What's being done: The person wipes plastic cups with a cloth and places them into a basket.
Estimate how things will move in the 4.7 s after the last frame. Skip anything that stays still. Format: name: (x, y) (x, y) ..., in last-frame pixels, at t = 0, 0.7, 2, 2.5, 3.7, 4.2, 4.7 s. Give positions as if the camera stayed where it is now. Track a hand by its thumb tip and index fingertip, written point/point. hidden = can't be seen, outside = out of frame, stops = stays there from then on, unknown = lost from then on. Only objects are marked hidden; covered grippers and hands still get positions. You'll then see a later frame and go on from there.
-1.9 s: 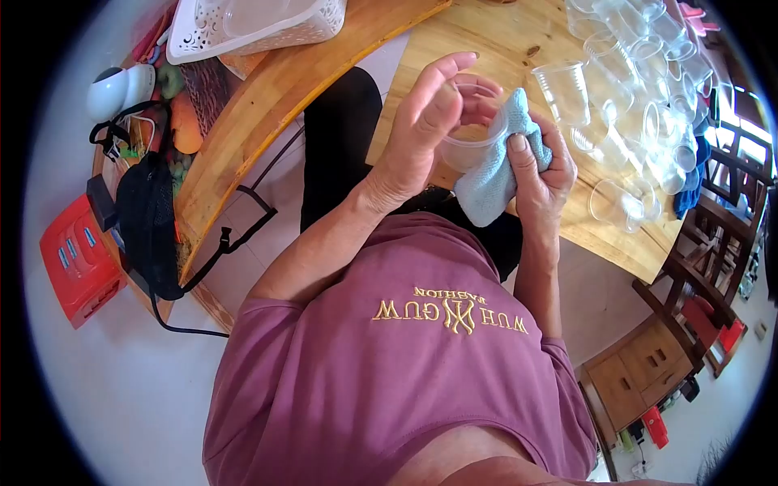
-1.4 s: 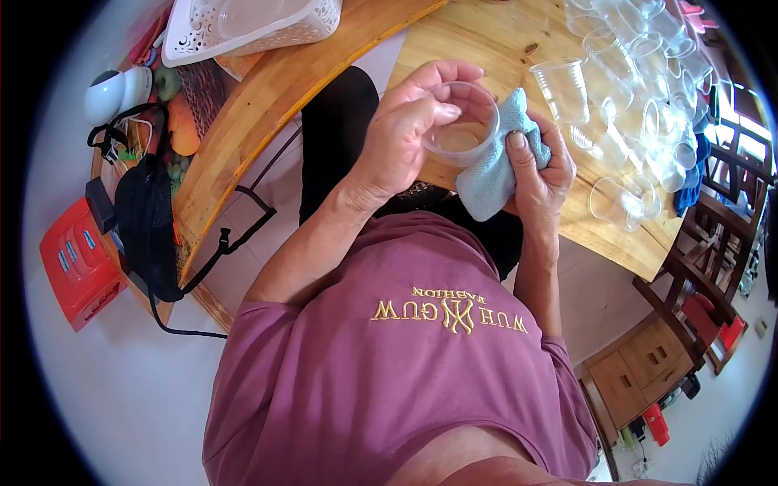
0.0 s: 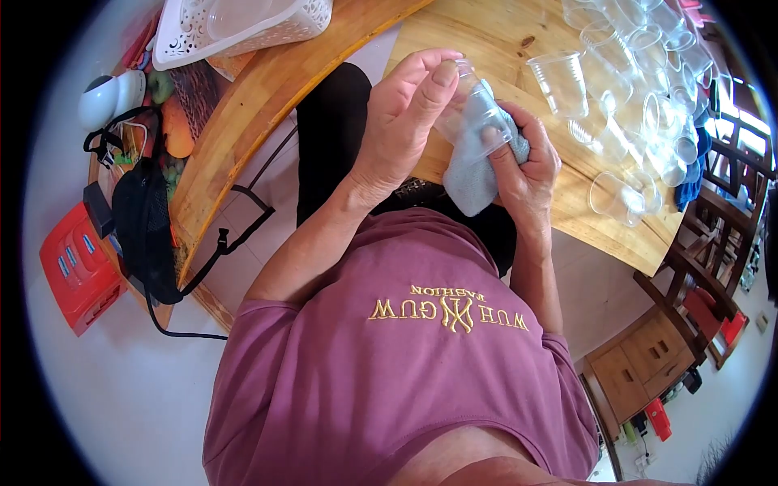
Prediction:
light blue cloth: (478, 158) (477, 152) (481, 158) (482, 162) (490, 174) (478, 162) (477, 163)
clear plastic cup: (468, 109) (427, 96) (444, 124) (446, 132) (455, 168) (416, 129) outside
left hand: (444, 63)/(461, 60) (378, 56)/(405, 40) (483, 137)/(437, 18) (491, 146)/(447, 41) (468, 194)/(503, 105) (437, 179)/(476, 40) unknown
right hand: (485, 132)/(496, 107) (484, 130)/(496, 109) (485, 133)/(497, 111) (484, 135)/(497, 112) (466, 155)/(479, 135) (473, 141)/(493, 134) (475, 138)/(492, 135)

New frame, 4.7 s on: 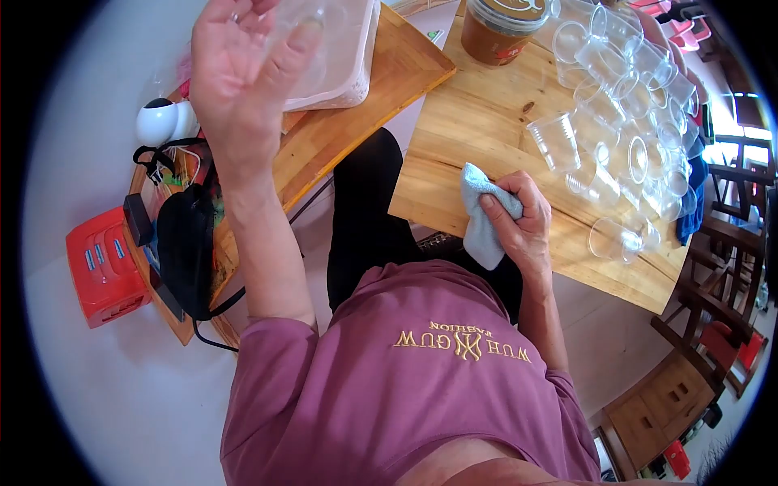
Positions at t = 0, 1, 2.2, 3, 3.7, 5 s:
clear plastic cup: (306, 43) (326, 25) stops
clear plastic cup: (556, 142) (556, 142) (526, 125) (466, 127) (469, 131) (465, 137)
left hand: (299, 29)/outside (446, 87)/(455, 46) (506, 120)/(503, 114) (464, 129)/(461, 126) (489, 150)/(478, 147) (470, 132)/(463, 132)

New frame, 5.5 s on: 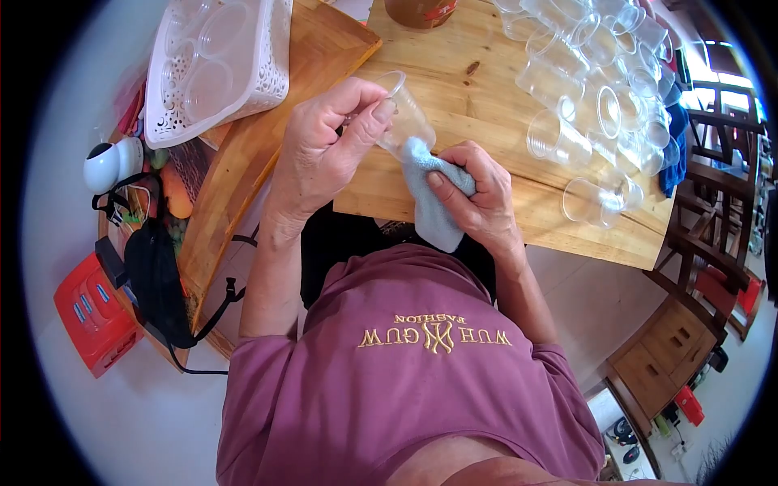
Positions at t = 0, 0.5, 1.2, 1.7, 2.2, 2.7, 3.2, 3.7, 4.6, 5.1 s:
clear plastic cup: (400, 119) (395, 117) (394, 101) (391, 94) (387, 96) (386, 96) (385, 94) (383, 92) (385, 98) (387, 101)
left hand: (384, 111)/(389, 108) (378, 101)/(381, 102) (363, 93)/(372, 98) (349, 88)/(367, 93) (342, 85)/(358, 96) (343, 87)/(360, 86) (348, 86)/(358, 88) (345, 85)/(356, 84) (349, 91)/(358, 97) (347, 92)/(360, 102)

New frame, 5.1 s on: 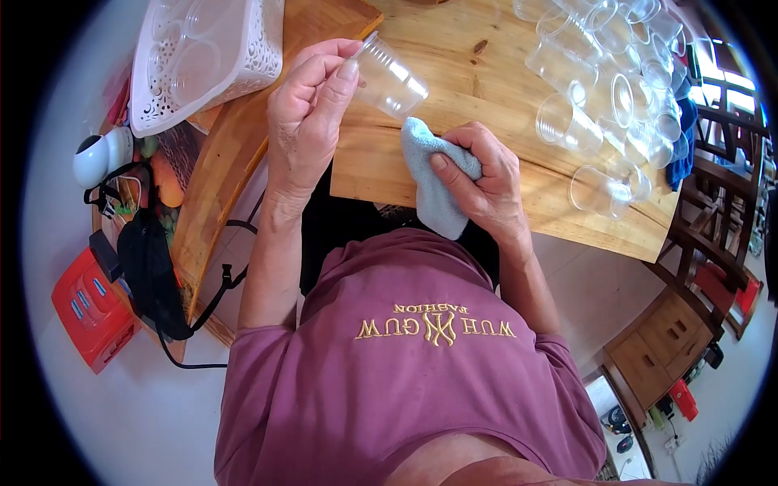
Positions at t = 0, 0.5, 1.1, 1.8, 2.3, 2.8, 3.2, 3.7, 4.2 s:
light blue cloth: (434, 177) (434, 178) (433, 178) (437, 179) (445, 173) (478, 176) (449, 211) (482, 178) (481, 184)
clear plastic cup: (389, 78) (387, 80) (386, 84) (397, 84) (395, 122) (428, 181) (430, 170) (391, 156) (432, 164)
left hand: (345, 68)/(359, 79) (348, 71)/(359, 76) (349, 69)/(361, 67) (364, 81)/(371, 81) (398, 124)/(387, 126) (412, 161)/(405, 169) (383, 111)/(401, 149) (362, 103)/(374, 129) (450, 165)/(437, 148)

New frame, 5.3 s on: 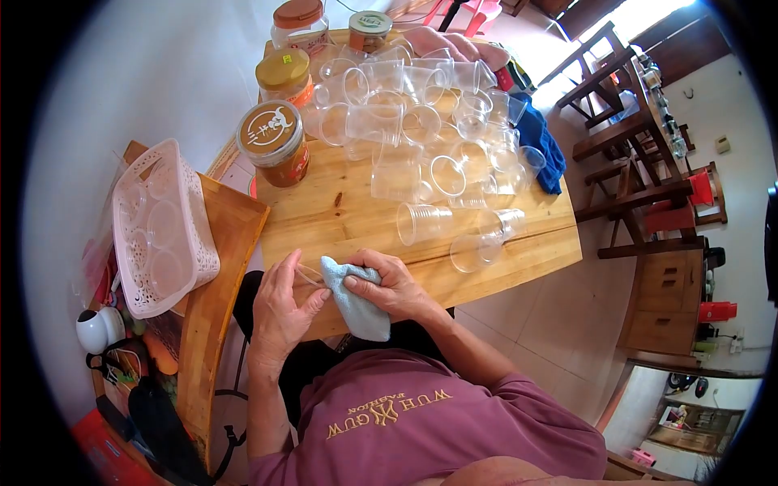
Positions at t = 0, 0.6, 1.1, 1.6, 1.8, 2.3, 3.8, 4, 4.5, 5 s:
clear plastic cup: (310, 292) (317, 300) (321, 301) (328, 306) (332, 308) (339, 308) (311, 287) stops
left hand: (325, 293)/(297, 251) (336, 313)/(318, 258) (340, 316)/(324, 261) (344, 318)/(323, 279) (351, 320)/(332, 282) (360, 325)/(341, 281) (325, 299)/(307, 252) (329, 300)/(303, 248) (338, 305)/(303, 248) (341, 305)/(304, 246)
right hand: (346, 282)/(343, 267) (342, 294)/(342, 275) (338, 294)/(340, 267) (336, 298)/(338, 267) (336, 300)/(337, 265) (332, 303)/(330, 269) (342, 278)/(343, 269) (346, 272)/(347, 264) (347, 281)/(345, 269) (349, 283)/(342, 271)

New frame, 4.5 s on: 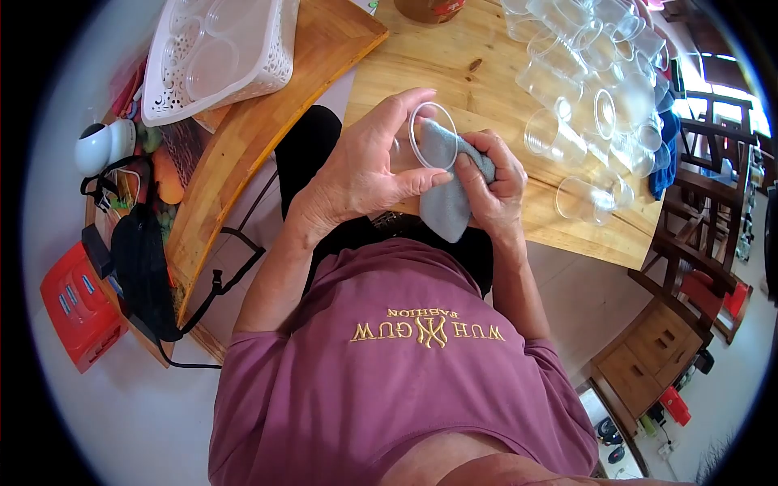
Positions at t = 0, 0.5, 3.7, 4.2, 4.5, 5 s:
clear plastic cup: (418, 141) (430, 138) (431, 121) stops
left hand: (443, 182)/(428, 92) (453, 185)/(437, 89) (453, 170)/(432, 72) (452, 164)/(433, 70) stops

